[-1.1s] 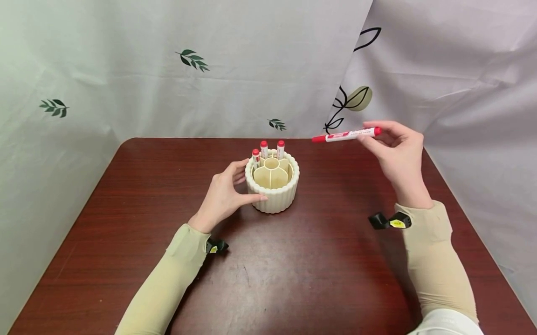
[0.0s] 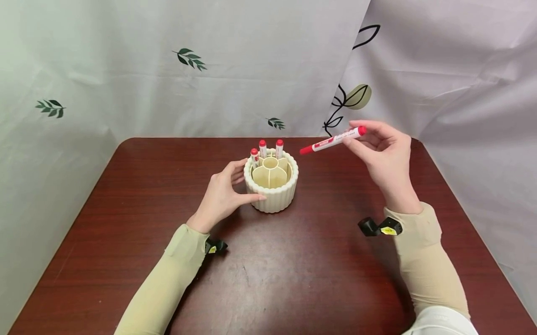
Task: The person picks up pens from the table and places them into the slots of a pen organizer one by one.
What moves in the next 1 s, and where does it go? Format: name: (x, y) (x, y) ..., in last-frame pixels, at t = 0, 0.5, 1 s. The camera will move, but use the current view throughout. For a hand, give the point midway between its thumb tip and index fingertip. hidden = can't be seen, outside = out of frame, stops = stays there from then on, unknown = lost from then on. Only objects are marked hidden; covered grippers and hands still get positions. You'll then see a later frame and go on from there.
red and white marker pen: (333, 140) (323, 146) (306, 151)
right hand: (348, 130) (336, 135) (313, 139)

